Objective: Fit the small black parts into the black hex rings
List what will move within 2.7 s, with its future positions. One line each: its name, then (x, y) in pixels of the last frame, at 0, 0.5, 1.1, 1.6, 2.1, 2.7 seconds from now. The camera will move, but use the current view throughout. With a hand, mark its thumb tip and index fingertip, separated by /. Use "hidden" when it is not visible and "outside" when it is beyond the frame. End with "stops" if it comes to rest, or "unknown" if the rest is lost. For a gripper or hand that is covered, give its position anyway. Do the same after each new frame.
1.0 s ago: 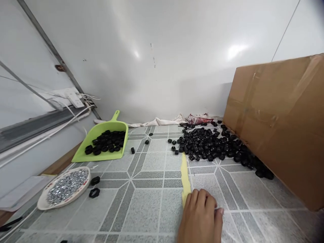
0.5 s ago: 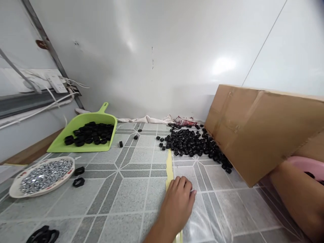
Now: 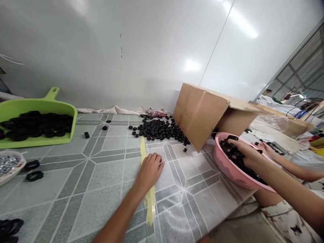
first handful of black hex rings: (234, 148) (75, 176) (62, 183) (69, 187) stops
right hand: (224, 139)/(224, 142) (82, 178)/(74, 175) (73, 178)/(68, 177) (84, 180)/(76, 184) (86, 175)/(72, 182) (83, 185)/(73, 189)

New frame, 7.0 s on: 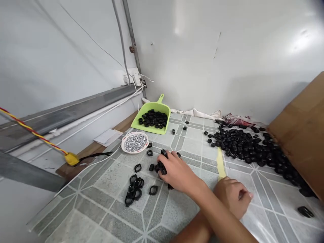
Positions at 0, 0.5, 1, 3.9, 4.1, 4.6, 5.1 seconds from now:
third handful of black hex rings: hidden hidden hidden (196, 172) (159, 161) (155, 167) hidden
left hand: (252, 195)/(248, 197) (249, 194)/(247, 198) (250, 190)/(248, 196) (253, 203)/(251, 201) (258, 202)/(248, 200) (255, 202)/(248, 205) (246, 191)/(250, 189)
right hand: (161, 172)/(158, 164) (154, 176)/(156, 168) (178, 168)/(174, 168) (191, 172)/(192, 170) (159, 162)/(158, 161) (150, 167)/(155, 162) (247, 156)/(237, 168)

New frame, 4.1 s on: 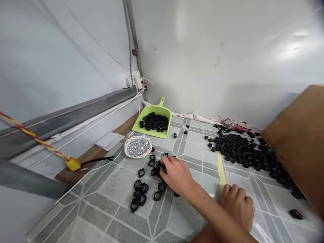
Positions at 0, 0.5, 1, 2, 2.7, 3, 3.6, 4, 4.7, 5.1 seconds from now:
third handful of black hex rings: (164, 166) (160, 172) hidden hidden hidden hidden hidden hidden hidden hidden
black hex ring: hidden hidden (248, 174) (240, 180) (237, 182) (248, 191) (250, 193) (253, 195) (254, 198) (254, 195)
small black plastic insert: hidden hidden hidden hidden (236, 162) (257, 194) (256, 196) (257, 196) (256, 198) (258, 196)
left hand: (256, 206)/(247, 204) (253, 206)/(247, 208) (245, 195)/(249, 193) (242, 185)/(236, 177) (247, 189)/(238, 181) (257, 200)/(252, 189) (254, 200)/(250, 186) (257, 200)/(249, 184) (261, 199)/(258, 194) (258, 194)/(255, 193)
right hand: (164, 168)/(162, 166) (155, 173)/(159, 167) (248, 164)/(239, 175) unknown

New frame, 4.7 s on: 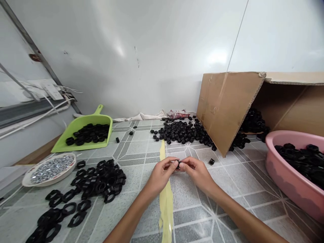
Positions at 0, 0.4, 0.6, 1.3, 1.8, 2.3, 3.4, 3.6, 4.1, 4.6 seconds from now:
left hand: (179, 162)/(182, 160) (177, 160)/(181, 161) (178, 161)/(182, 162) (177, 159)/(180, 167) (179, 160)/(183, 163) (179, 161)/(183, 162) (178, 160)/(182, 162) (178, 159)/(183, 164) (176, 158)/(177, 165) (177, 157)/(179, 163)
right hand: (180, 163)/(181, 167) (180, 164)/(179, 160) (179, 166)/(179, 163) (178, 168)/(179, 164) (184, 159)/(185, 174) (181, 161)/(182, 173) (182, 164)/(176, 159) (183, 165)/(175, 160) (184, 168)/(174, 160) (183, 165)/(177, 159)

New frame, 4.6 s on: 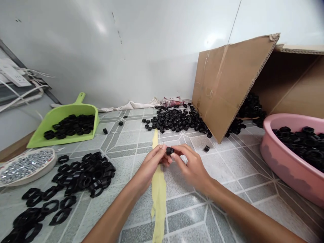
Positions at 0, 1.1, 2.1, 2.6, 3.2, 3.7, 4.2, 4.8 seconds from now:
black hex ring: (169, 151) (170, 152) (169, 154) (175, 155) (171, 152) stops
small black plastic insert: (171, 151) (172, 152) (175, 154) (176, 155) (172, 152) (172, 152) (174, 153) hidden
left hand: (168, 146)/(171, 152) (172, 150)/(174, 149) (169, 148)/(170, 161) (178, 159)/(176, 153) (175, 153)/(179, 152) (173, 151)/(171, 152) stops
right hand: (175, 153)/(169, 148) (176, 155)/(170, 150) (176, 158)/(167, 155) (175, 149)/(180, 162) (175, 155)/(173, 148) (174, 151)/(174, 151) (175, 150)/(176, 158) (173, 153)/(173, 159)

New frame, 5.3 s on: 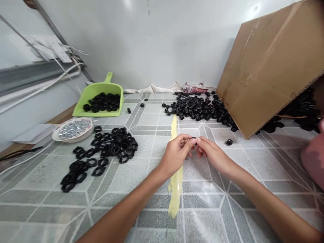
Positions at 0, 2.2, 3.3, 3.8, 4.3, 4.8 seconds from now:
black hex ring: (194, 141) (161, 134) (185, 138) (183, 136) (191, 140) (194, 142)
small black plastic insert: hidden hidden (196, 118) (192, 134) (194, 140) (196, 139)
right hand: (196, 139)/(198, 152) (158, 132)/(163, 137) (193, 119)/(194, 118) (191, 132)/(193, 131) (199, 139)/(195, 137) (196, 141)/(199, 143)

